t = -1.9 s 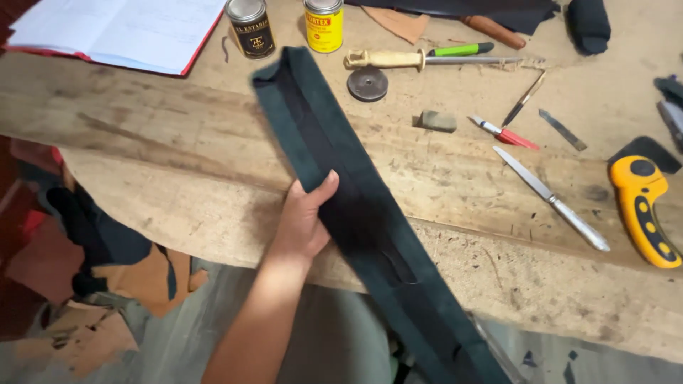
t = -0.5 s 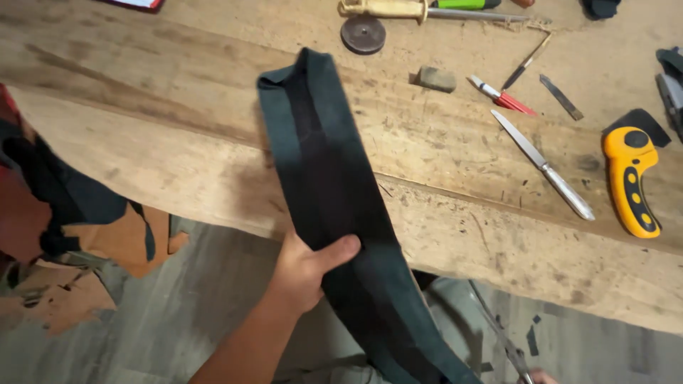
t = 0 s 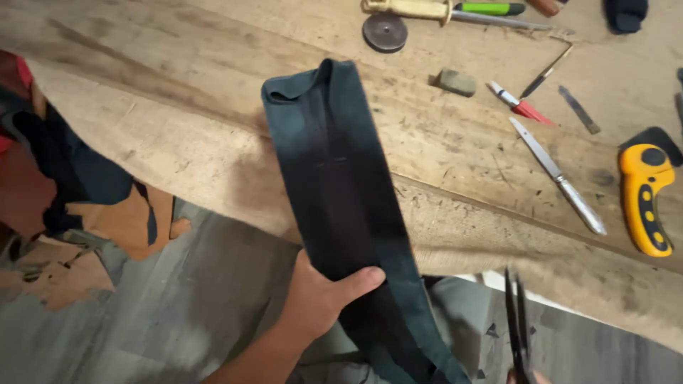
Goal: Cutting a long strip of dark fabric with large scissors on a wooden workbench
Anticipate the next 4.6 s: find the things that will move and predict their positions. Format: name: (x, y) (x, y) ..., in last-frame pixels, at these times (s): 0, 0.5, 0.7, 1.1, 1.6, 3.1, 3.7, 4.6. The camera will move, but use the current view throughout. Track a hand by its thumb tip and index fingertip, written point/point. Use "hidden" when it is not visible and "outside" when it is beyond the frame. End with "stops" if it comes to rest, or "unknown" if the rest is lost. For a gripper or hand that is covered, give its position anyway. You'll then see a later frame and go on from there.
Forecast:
long dark green fabric strip: (357, 251) (350, 295) (332, 289) (314, 276) (320, 282) (311, 228) (325, 228) (326, 229)
large metal scissors: outside outside (613, 350) (614, 303) outside (371, 254) (387, 261) (392, 261)
left hand: (380, 272)/(367, 246) (354, 275)/(347, 241) (329, 287)/(323, 246) (319, 293)/(302, 239) (318, 287)/(308, 238) (332, 235)/(324, 223) (349, 240)/(339, 236) (351, 244)/(344, 227)

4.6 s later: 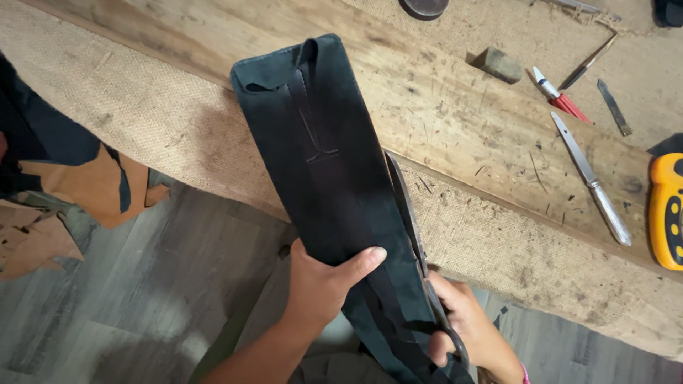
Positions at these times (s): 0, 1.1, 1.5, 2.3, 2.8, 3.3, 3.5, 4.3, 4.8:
long dark green fabric strip: (350, 229) (347, 238) (343, 239) (353, 247) (350, 239) (348, 243) (347, 241) (352, 248) (346, 277)
large metal scissors: (423, 269) (416, 277) (415, 282) (421, 276) (418, 275) (417, 272) (414, 270) (416, 263) (411, 264)
left hand: (382, 250)/(368, 226) (378, 248)/(360, 238) (379, 249)/(359, 240) (385, 262)/(363, 244) (373, 256)/(344, 231) (375, 242)/(363, 237) (372, 241)/(361, 238) (375, 251)/(367, 245) (361, 235)/(346, 215)
right hand: (443, 347)/(402, 287) (440, 349)/(385, 266) (435, 354)/(386, 288) (449, 361)/(395, 288) (435, 355)/(394, 292) (435, 355)/(386, 282) (433, 355)/(383, 273) (432, 351)/(395, 285) (418, 352)/(395, 288)

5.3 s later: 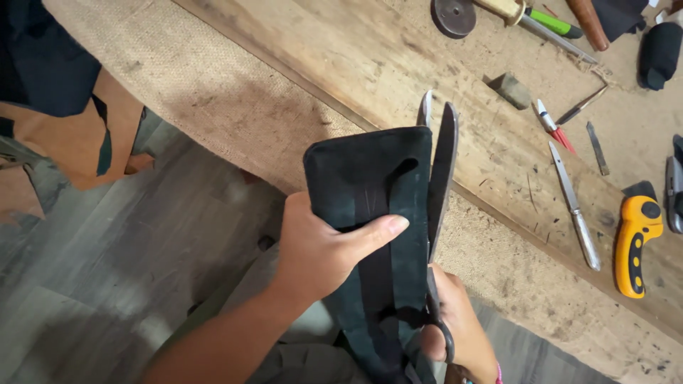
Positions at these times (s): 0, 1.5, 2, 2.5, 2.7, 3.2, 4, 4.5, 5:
long dark green fabric strip: (376, 261) (377, 263) (381, 269) (380, 269) (377, 269) (380, 275) (380, 279) (382, 286) (382, 286)
left hand: (401, 219)/(381, 214) (400, 218)/(381, 214) (406, 229)/(390, 213) (402, 228)/(385, 220) (402, 227)/(386, 217) (405, 236)/(393, 221) (403, 243)/(394, 225) (408, 253)/(401, 234) (407, 252)/(400, 232)
right hand: (443, 341)/(400, 286) (444, 346)/(402, 282) (462, 345)/(395, 248) (445, 348)/(398, 267) (441, 348)/(400, 273) (453, 345)/(398, 264) (444, 341)/(400, 265) (447, 347)/(397, 251) (436, 340)/(402, 272)

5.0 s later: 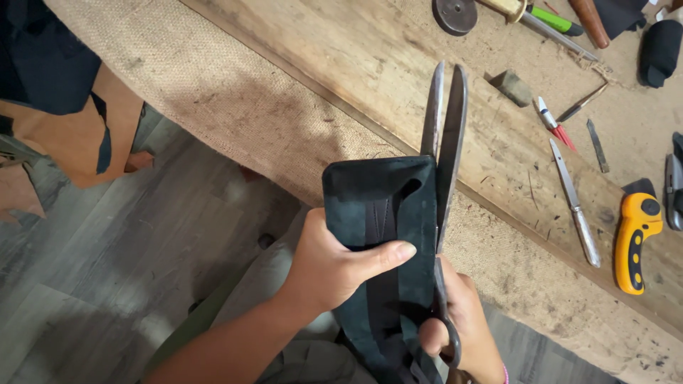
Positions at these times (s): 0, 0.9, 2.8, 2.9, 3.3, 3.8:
long dark green fabric strip: (384, 283) (387, 287) (372, 201) (332, 159) (370, 80) (370, 80)
large metal scissors: (439, 243) (443, 237) (553, 144) stops
right hand: (439, 334)/(404, 268) (441, 336)/(406, 255) (487, 376)/(486, 349) (533, 350)/(547, 318) (534, 254)/(525, 233) (504, 345)/(493, 331)

